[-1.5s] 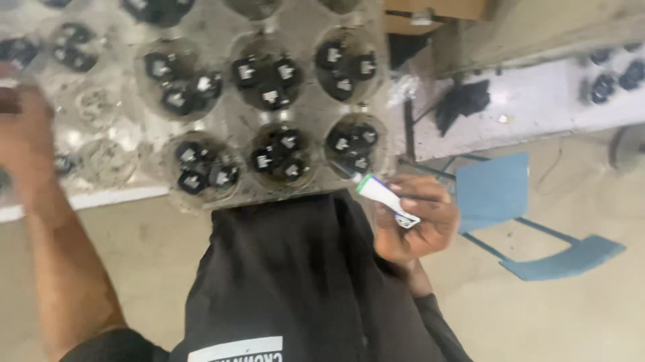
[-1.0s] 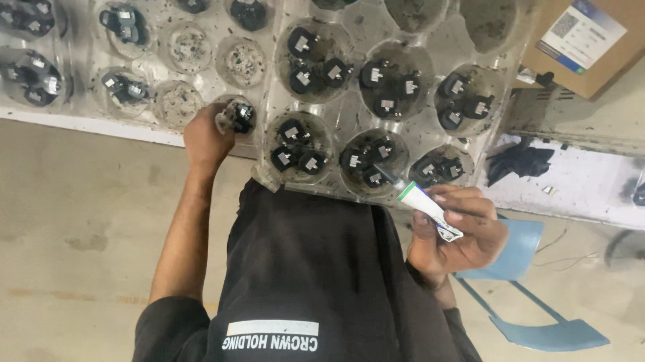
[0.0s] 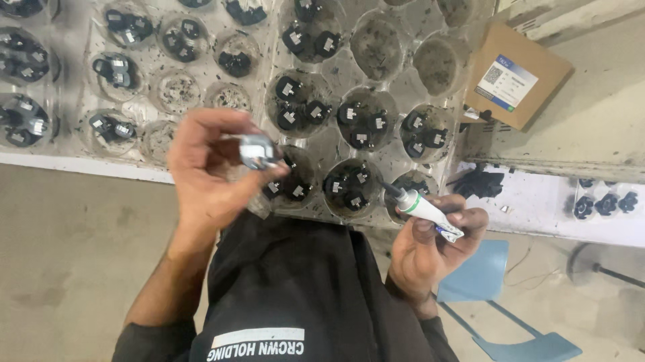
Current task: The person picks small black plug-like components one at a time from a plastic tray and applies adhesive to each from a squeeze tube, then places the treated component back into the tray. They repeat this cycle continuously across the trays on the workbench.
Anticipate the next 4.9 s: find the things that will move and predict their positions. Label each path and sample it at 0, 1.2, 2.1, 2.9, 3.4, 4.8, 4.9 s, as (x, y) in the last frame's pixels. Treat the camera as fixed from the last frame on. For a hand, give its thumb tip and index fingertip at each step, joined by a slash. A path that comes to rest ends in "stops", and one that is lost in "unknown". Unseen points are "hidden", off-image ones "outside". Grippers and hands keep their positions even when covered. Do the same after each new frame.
white adhesive squeeze tube: (425, 211) (393, 240) (398, 240) (406, 235) (404, 228) (412, 218) (408, 215)
small black plug component: (258, 153) (347, 195) (348, 191) (359, 203) (357, 197) (375, 39) (375, 39)
left hand: (264, 166)/(237, 125) (339, 207)/(352, 172) (347, 207)/(354, 168) (350, 216)/(363, 187) (347, 207)/(361, 181) (236, 10)/(228, 7) (179, 28)/(171, 13)
right hand: (425, 223)/(454, 219) (394, 236)/(419, 253) (401, 232)/(425, 253) (407, 227)/(431, 251) (407, 224)/(431, 241) (406, 219)/(438, 229) (402, 216)/(434, 226)

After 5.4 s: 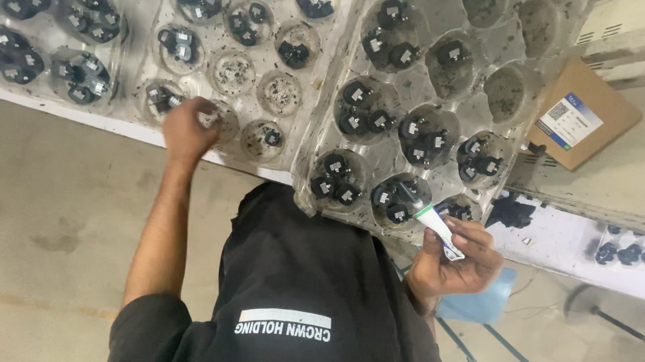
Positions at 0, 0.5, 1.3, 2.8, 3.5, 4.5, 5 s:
white adhesive squeeze tube: (436, 227) (427, 224) (448, 260) (440, 253) (448, 257) (452, 250) (499, 261)
small black plug component: (272, 138) (272, 139) (408, 210) (398, 200) (403, 214) (417, 220) (444, 79)
left hand: (219, 116)/(215, 103) (281, 140)/(275, 129) (383, 210)/(404, 180) (381, 212)/(403, 175) (386, 219)/(402, 192) (399, 220)/(417, 204) (428, 89)/(428, 61)
right hand: (431, 223)/(462, 240) (425, 224)/(455, 238) (444, 252)/(482, 274) (436, 246)/(468, 269) (448, 248)/(479, 274) (449, 245)/(480, 264) (496, 259)/(525, 274)

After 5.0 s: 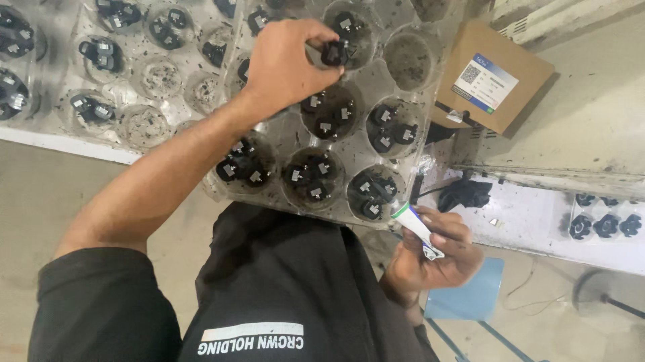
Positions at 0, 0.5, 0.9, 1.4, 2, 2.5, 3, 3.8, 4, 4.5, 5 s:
white adhesive squeeze tube: (414, 226) (412, 223) (406, 213) (376, 203) (355, 200) (388, 202) (377, 239) (368, 235) (367, 234) (370, 231) (371, 226)
small black plug component: (102, 111) (102, 111) (102, 111) (103, 113) (113, 114) (147, 96) (300, 170) (312, 177) (313, 177) (317, 173) (320, 170)
left hand: (336, 70)/(330, 43) (343, 59)/(314, 41) (235, 26)/(220, 15) (103, 112)/(98, 97) (121, 116)/(122, 108) (167, 105)/(149, 83) (300, 186)/(306, 147) (298, 193)/(323, 156) (300, 193)/(324, 159) (307, 194)/(329, 156) (322, 193)/(333, 150)
right hand: (410, 225)/(441, 237) (407, 224)/(436, 232) (399, 213)/(432, 222) (371, 203)/(403, 211) (353, 201)/(380, 207) (385, 207)/(414, 207) (370, 234)/(409, 249) (361, 228)/(393, 246) (363, 225)/(387, 243) (365, 223)/(393, 243) (368, 221)/(398, 239)

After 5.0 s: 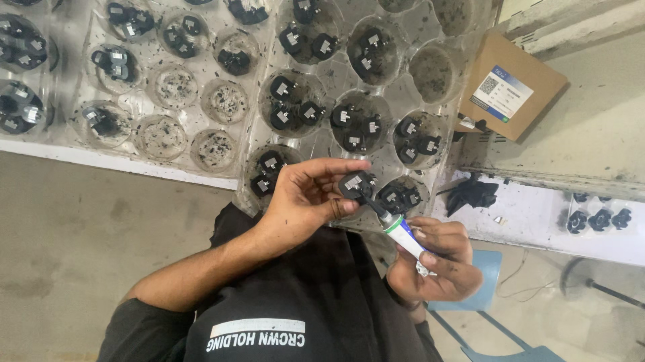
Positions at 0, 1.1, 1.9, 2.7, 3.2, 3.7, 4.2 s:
white adhesive squeeze tube: (406, 239) (410, 230) (454, 246) (434, 234) (389, 215) (356, 199) (357, 203)
small black plug component: (356, 186) (362, 195) (376, 59) (386, 60) stops
left hand: (355, 207)/(366, 165) (354, 206)/(370, 182) (374, 74)/(380, 45) (228, 20)/(210, 1) (124, 118)/(106, 103) (121, 132)/(97, 109) (130, 127)/(98, 113)
right hand: (402, 234)/(434, 252) (404, 227)/(435, 243) (454, 243)/(481, 262) (431, 232)/(458, 249) (384, 214)/(416, 226) (351, 197)/(385, 207) (352, 201)/(382, 211)

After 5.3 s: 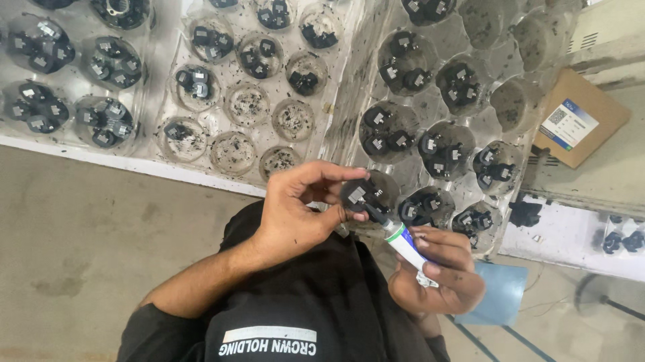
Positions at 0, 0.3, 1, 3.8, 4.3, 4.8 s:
white adhesive squeeze tube: (407, 249) (404, 251) (402, 248) (538, 333) (603, 332) (581, 329)
right hand: (401, 241)/(438, 261) (402, 245)/(430, 263) (399, 244)/(421, 261) (540, 333)/(560, 355) (603, 332)/(620, 350) (579, 330)/(599, 344)

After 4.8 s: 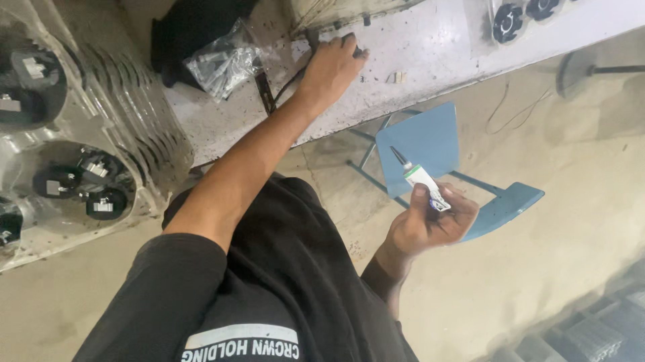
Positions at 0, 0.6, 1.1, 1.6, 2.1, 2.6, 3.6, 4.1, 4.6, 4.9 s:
white adhesive squeeze tube: (424, 185) (388, 118) (328, 103) (312, 97) (299, 104) (299, 112) (302, 150) stops
black wiping rag: (355, 50) (352, 89) (282, 69) (281, 94) (266, 102) (241, 89) (270, 134) stops
left hand: (347, 61)/(356, 50) (332, 92)/(337, 63) (293, 89)/(292, 75) (277, 96)/(272, 66) (261, 93)/(264, 84) (247, 115)/(255, 97) (258, 129)/(269, 117) (257, 137)/(269, 125) (260, 128)/(268, 119) (261, 136)/(274, 122)
right hand: (423, 186)/(446, 196) (385, 118)/(404, 120) (320, 99)/(333, 92) (316, 94)/(323, 85) (301, 104)/(307, 94) (307, 116)/(315, 96) (302, 168)/(295, 155) (296, 173)/(290, 165) (303, 159)/(297, 162) (294, 173)/(295, 168)

